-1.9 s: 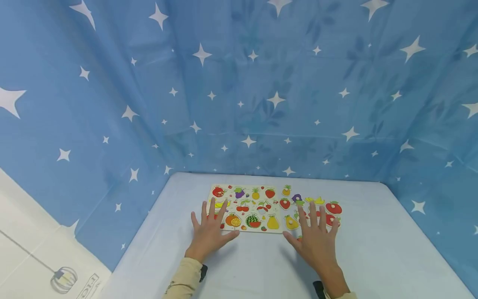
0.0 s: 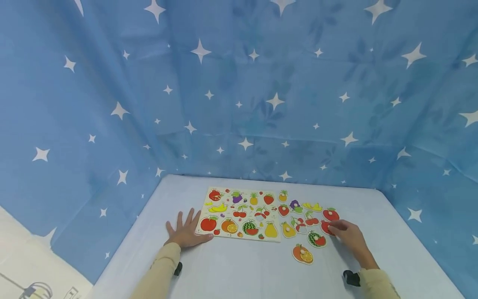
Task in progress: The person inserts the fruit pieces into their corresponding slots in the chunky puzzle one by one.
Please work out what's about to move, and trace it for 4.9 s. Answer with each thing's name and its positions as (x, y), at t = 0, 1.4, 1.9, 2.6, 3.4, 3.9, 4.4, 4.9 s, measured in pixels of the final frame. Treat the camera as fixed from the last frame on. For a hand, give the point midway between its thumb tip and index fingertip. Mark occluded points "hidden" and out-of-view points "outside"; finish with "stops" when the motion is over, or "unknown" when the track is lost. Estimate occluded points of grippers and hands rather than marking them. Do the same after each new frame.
red pomegranate puzzle piece: (328, 227) (304, 207) (267, 198) (225, 200) (214, 193) stops
right hand: (336, 227) (310, 208) (273, 199) (231, 200) (220, 194) (218, 191) (240, 177) (279, 187)

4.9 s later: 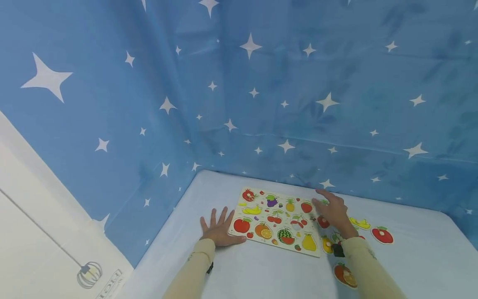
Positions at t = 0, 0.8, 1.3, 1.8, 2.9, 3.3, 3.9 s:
purple grape puzzle piece: (337, 218) (337, 217) (337, 216) (323, 207) (272, 199) stops
right hand: (319, 197) (340, 219) (345, 216) (329, 209) (281, 199) stops

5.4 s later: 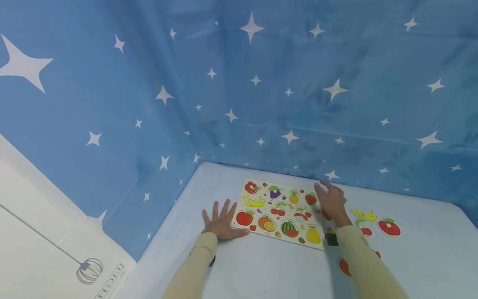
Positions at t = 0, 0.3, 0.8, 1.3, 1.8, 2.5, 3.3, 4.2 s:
right hand: (324, 183) (336, 188) (341, 193) (334, 197) (333, 196) (333, 195) (335, 194) (333, 185)

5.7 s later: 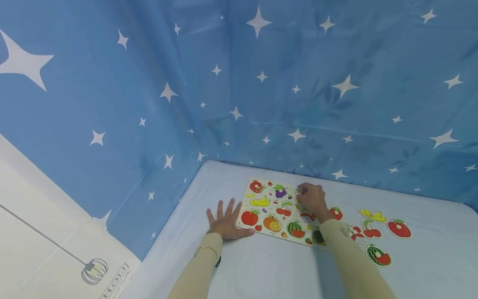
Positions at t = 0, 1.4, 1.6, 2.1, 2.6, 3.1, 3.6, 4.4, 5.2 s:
right hand: (302, 193) (330, 196) (337, 198) (347, 207) (345, 210) (342, 213) (340, 212) (340, 211) (343, 206)

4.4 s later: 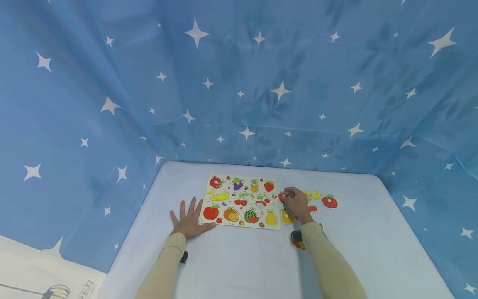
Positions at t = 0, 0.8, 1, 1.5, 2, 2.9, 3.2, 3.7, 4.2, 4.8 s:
red strawberry puzzle piece: (284, 197) (285, 195) (285, 193) (277, 188) (270, 186) stops
right hand: (288, 195) (290, 191) (290, 188) (282, 187) (274, 186) (274, 185) (274, 185) (279, 177) (302, 176) (328, 185)

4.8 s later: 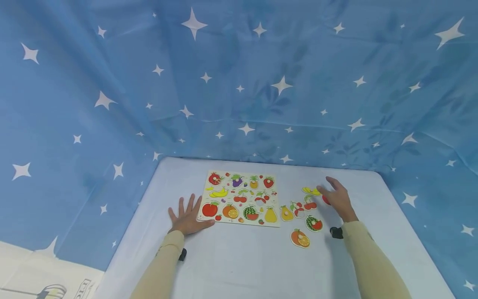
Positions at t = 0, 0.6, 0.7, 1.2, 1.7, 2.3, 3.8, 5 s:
yellow banana puzzle piece: (311, 192) (311, 192) (311, 192) (309, 190) (311, 191) (310, 190) (271, 175) (215, 193)
right hand: (328, 182) (324, 188) (323, 189) (319, 189) (317, 189) (318, 190) (276, 174) (222, 192)

